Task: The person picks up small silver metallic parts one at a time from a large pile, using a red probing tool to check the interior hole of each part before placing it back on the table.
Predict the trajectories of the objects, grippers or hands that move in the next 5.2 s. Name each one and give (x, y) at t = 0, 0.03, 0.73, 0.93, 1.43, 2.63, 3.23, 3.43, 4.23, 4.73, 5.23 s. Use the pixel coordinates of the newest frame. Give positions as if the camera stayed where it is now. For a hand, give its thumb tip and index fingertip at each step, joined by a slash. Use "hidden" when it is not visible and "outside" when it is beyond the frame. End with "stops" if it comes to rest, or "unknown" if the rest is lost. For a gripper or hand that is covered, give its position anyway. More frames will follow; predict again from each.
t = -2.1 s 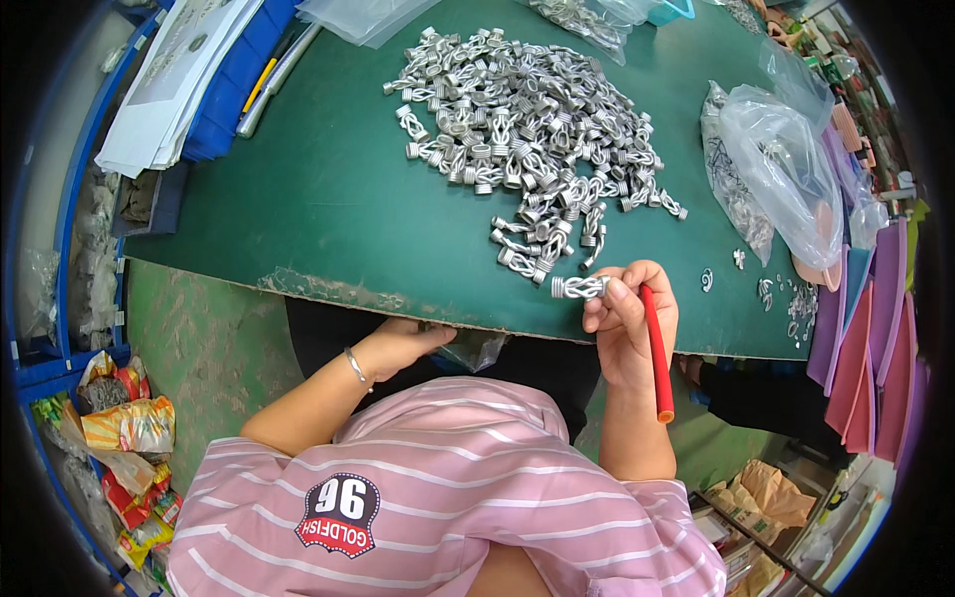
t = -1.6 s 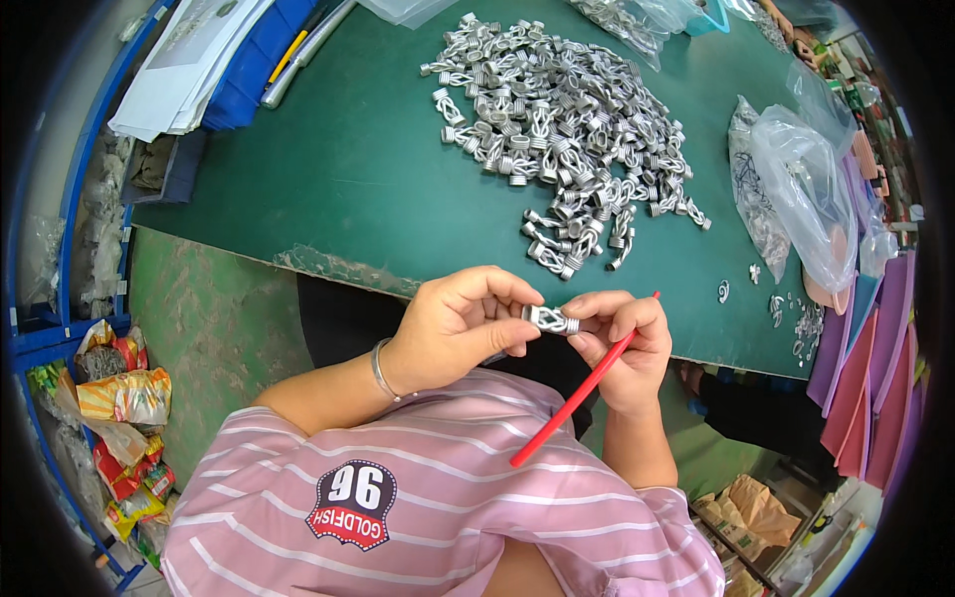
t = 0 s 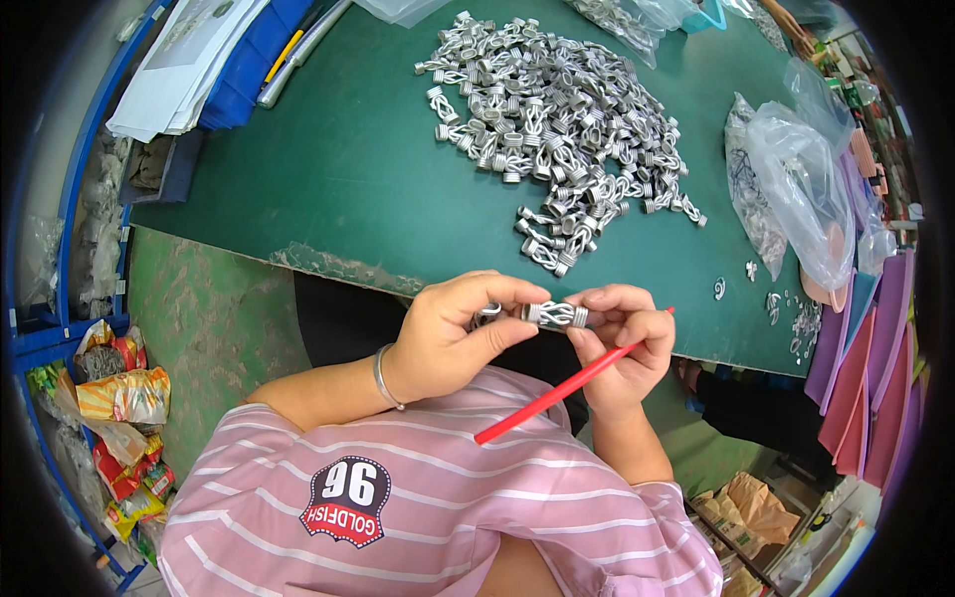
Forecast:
red probing tool: (571, 379) (572, 384) (557, 310) (574, 313) (562, 362) (589, 381) (653, 401) (703, 341) (604, 373) (614, 375) (592, 375)
silver metal part: hidden hidden (573, 244) (587, 239) (548, 309) (477, 307) (445, 364) hidden hidden hidden hidden
silver metal part: (543, 257) (543, 257) (543, 257) (543, 257) (543, 257) (540, 314) (499, 359) (440, 344) hidden hidden hidden
silver metal part: hidden hidden hidden hidden hidden hidden hidden hidden (543, 301) (551, 317) (494, 310)
left hand: (528, 331)/(540, 296) (526, 328)/(540, 296) (463, 332)/(466, 310) (477, 366)/(483, 348) (534, 329)/(542, 293) (523, 331)/(524, 303) (488, 328)/(512, 328) (458, 333)/(470, 324) (525, 314)/(536, 289) (531, 335)/(538, 299) (501, 278)/(525, 280)
right hand: (567, 332)/(616, 337) (564, 336)/(619, 339) (565, 265)/(600, 278) (584, 260)/(616, 274) (558, 319)/(598, 325) (571, 317)/(602, 319) (642, 338)/(630, 301) (645, 267)/(633, 258) (576, 307)/(606, 309) (565, 327)/(611, 319) (546, 308)/(593, 312)

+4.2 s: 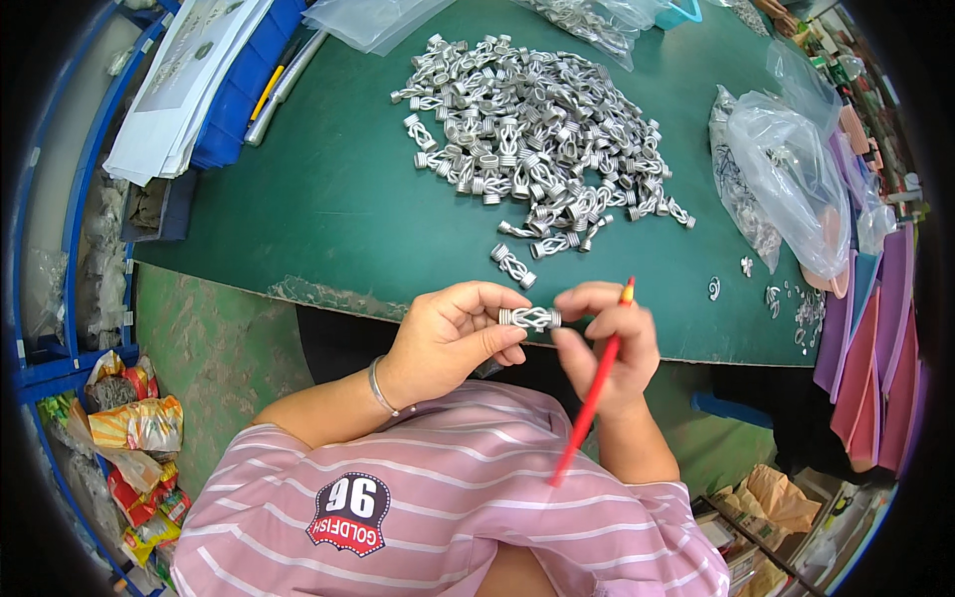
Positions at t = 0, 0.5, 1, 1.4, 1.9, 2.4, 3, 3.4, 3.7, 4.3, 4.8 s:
red probing tool: (594, 385) (605, 386) (581, 388) (561, 354) (562, 378) (543, 303) (580, 328) (556, 318) (578, 377) (573, 390) (557, 333)
silver metal part: (530, 318) (538, 334) (481, 330) (442, 298) (465, 331) (437, 292) (442, 293) (440, 285) (466, 310) (465, 331) (449, 373)
silver metal part: (513, 266) (513, 266) (513, 266) (512, 284) (517, 323) (463, 281) (469, 281) (452, 290) (477, 309) (478, 331) (457, 365)
silver metal part: hidden hidden hidden hidden hidden (542, 247) (569, 268) (555, 263) (527, 315) (538, 331) (472, 383)
left hand: (513, 332)/(523, 306) (519, 353)/(522, 318) (486, 299)/(510, 299) (491, 312)/(485, 275) (513, 346)/(516, 314) (446, 255)/(470, 250) (458, 259)/(477, 254) (477, 282)/(476, 278) (514, 321)/(512, 291) (511, 347)/(523, 320) (464, 361)/(484, 352)
right hand: (563, 321)/(591, 322) (553, 342)/(598, 331) (533, 325)/(578, 327) (542, 290)/(570, 297) (533, 332)/(574, 330) (544, 267)/(562, 262) (582, 277)/(604, 281) (553, 286)/(579, 281) (555, 312)/(587, 317) (546, 349)/(603, 346) (552, 276)/(581, 284)

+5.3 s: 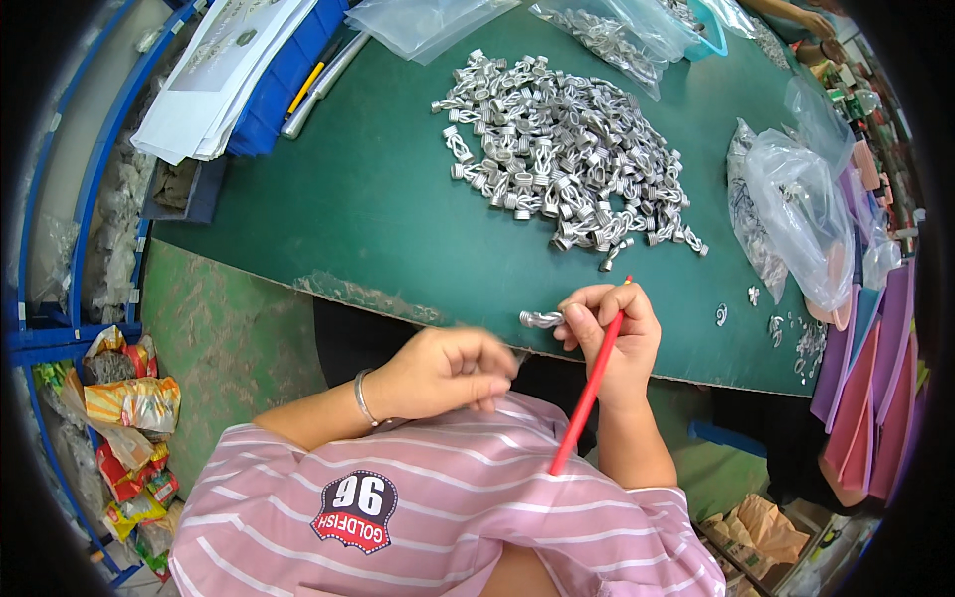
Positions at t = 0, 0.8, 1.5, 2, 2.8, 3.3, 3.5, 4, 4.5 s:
red probing tool: (592, 379) (590, 326) (581, 324) (616, 363) (567, 428) (572, 347) (592, 371) (580, 396) (570, 411)
silver metal part: (542, 318) (478, 301) (482, 306) (486, 308) (485, 361) hidden hidden hidden hidden
silver metal part: hidden hidden (574, 258) (580, 285) (535, 362) hidden hidden hidden hidden
silver metal part: hidden hidden (556, 294) (556, 294) (556, 294) (556, 295) (573, 306) (547, 346) (542, 342)
left hand: (499, 383)/(512, 356) (476, 277)/(488, 267) (506, 319)/(515, 280) (518, 325)/(525, 290) (516, 351)/(540, 337) (477, 360)/(480, 331) (499, 388)/(507, 375) (527, 364)/(539, 335) (521, 324)/(542, 320)
right hand: (574, 306)/(603, 318) (589, 276)/(620, 279) (592, 286)/(609, 289) (603, 291)/(626, 307) (547, 378)/(594, 389) (578, 317)/(597, 320) (597, 315)/(619, 327) (564, 353)/(602, 356) (551, 361)/(596, 375)

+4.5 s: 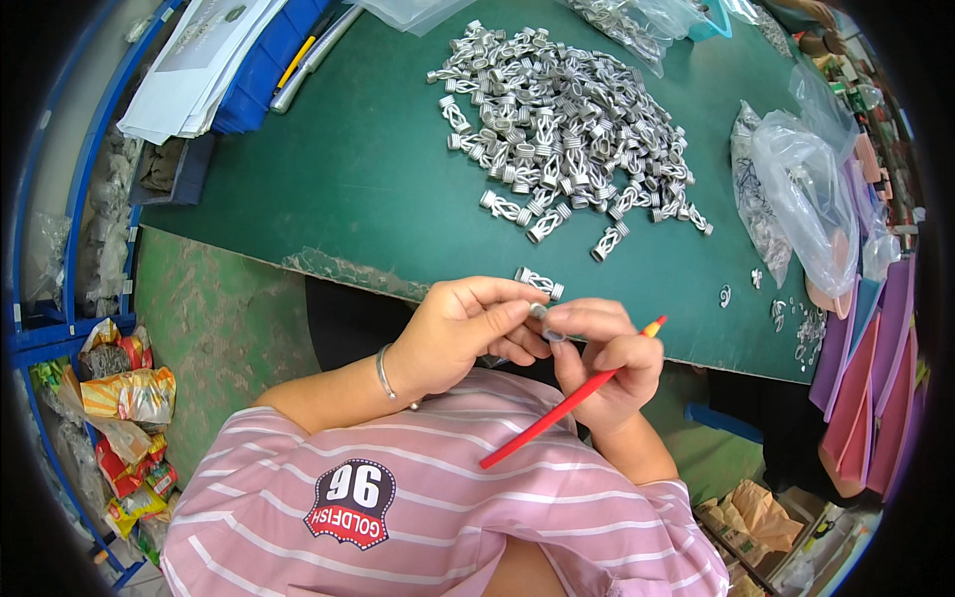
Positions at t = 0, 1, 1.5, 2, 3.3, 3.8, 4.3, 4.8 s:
red probing tool: (573, 394) (583, 385) (579, 378) (571, 395) (602, 378) (536, 277) (593, 357) (572, 348)
silver metal part: (543, 321) (505, 325) (484, 327) (491, 311) hidden hidden hidden hidden
silver metal part: (539, 282) (535, 315) (543, 331) (537, 329) hidden hidden hidden hidden
silver metal part: (609, 240) (609, 240) (609, 240) (609, 240) (570, 306) (437, 270) (483, 274) (486, 269)
silver metal part: (549, 222) (549, 222) (549, 222) (549, 222) (549, 222) (549, 222) (539, 274) (552, 270)
left hand: (520, 303)/(542, 298) (522, 328)/(529, 298) (535, 352)/(536, 319) (518, 315)/(539, 309) (552, 331)/(566, 299) (475, 270)/(465, 270) (530, 294)/(529, 270) (526, 266)/(547, 262)
right hand: (552, 341)/(600, 356) (562, 327)/(596, 326) (556, 330)/(593, 331) (550, 358)/(610, 356) (587, 316)/(625, 317) (542, 246)/(573, 240) (570, 277)/(602, 279) (557, 306)/(626, 306)

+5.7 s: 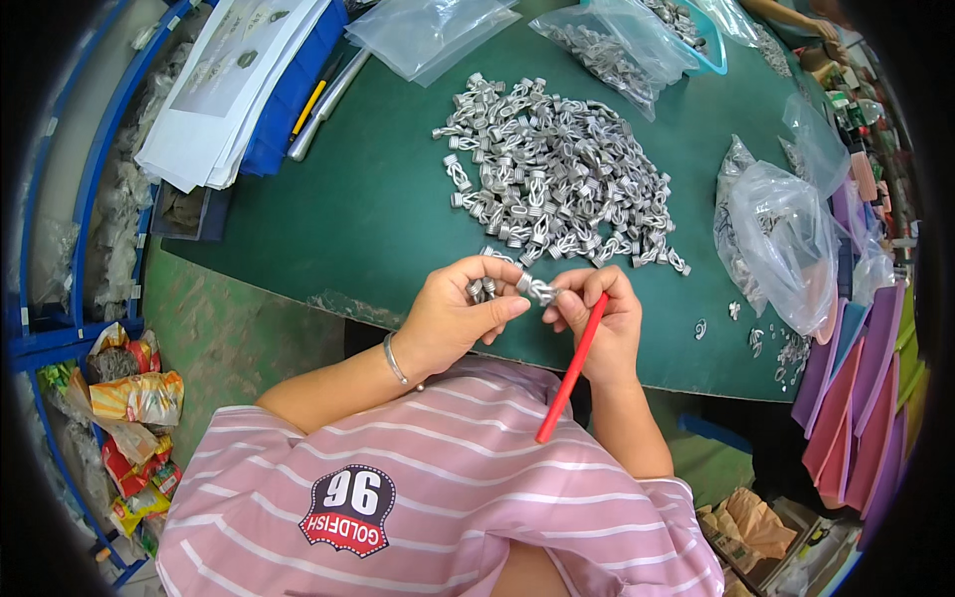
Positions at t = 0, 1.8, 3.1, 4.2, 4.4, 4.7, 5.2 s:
red probing tool: (575, 366) (574, 366) (562, 325) (558, 399) (540, 408) (527, 317) (556, 377)
silver metal part: (498, 257) (498, 257) (498, 257) (498, 257) (498, 257) (500, 260) (507, 330)
silver metal part: (537, 290) (511, 297) hidden hidden hidden hidden hidden
silver metal part: hidden (547, 305) (464, 352) hidden hidden hidden hidden
silver metal part: hidden (540, 269) (537, 271) (523, 354) (507, 353) (444, 318) (453, 330)
left hand: (521, 303)/(522, 279) (529, 316)/(529, 294) (474, 333)/(480, 331) (502, 353)/(511, 332) (499, 332)/(517, 325) (475, 319)/(474, 314) (503, 344)/(499, 315)
right hand: (561, 293)/(587, 301) (565, 321)/(595, 317) (562, 278)/(565, 272) (535, 367)/(586, 368) (517, 365)/(552, 381) (529, 287)/(540, 290) (530, 333)/(560, 335)

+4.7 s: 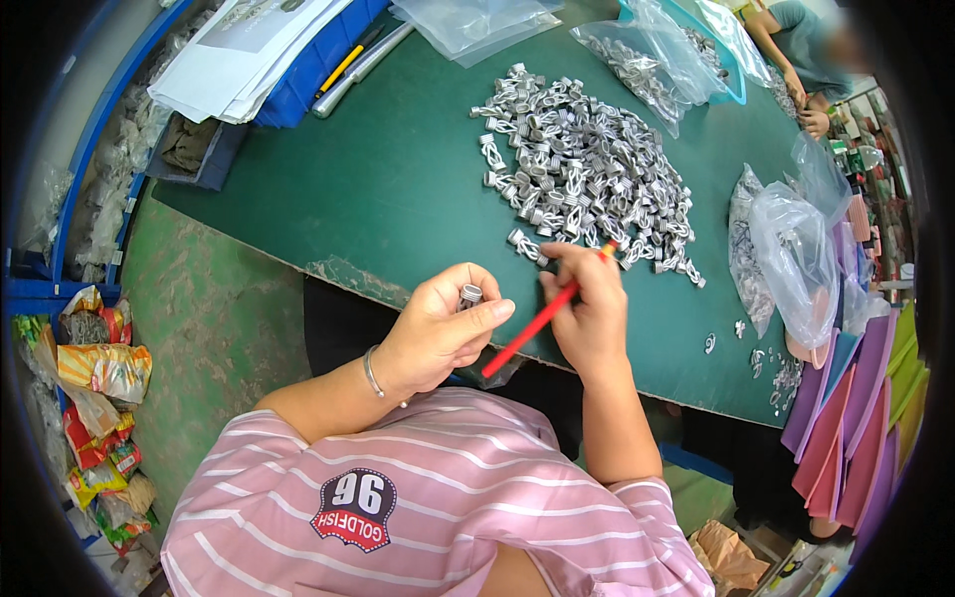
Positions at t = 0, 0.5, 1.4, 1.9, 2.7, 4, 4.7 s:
red probing tool: (549, 310) (579, 375) (563, 324) (638, 326) (581, 399) (606, 342) (582, 415)
silver metal part: (527, 246) (533, 319) (447, 381) hidden hidden hidden hidden
silver metal part: (470, 296) (479, 310) (456, 350) hidden hidden hidden hidden
silver metal part: hidden hidden hidden hidden (559, 357) (497, 357) (510, 368)
silver metal part: hidden hidden hidden hidden hidden (601, 293) (562, 370)
small bunch of silver metal parts: hidden hidden (541, 257) (582, 297) stops
left hand: (500, 304)/(497, 299) (527, 334)/(526, 302) (472, 359)/(476, 354) (478, 333)/(477, 321) (534, 367)/(541, 345) (534, 369)/(520, 362) (553, 388)/(558, 361)
right hand: (552, 280)/(567, 282) (553, 326)/(585, 330) (546, 303)/(551, 285) (644, 288)/(656, 287) (567, 371)/(597, 377) (602, 311)/(626, 326) (570, 375)/(605, 380)

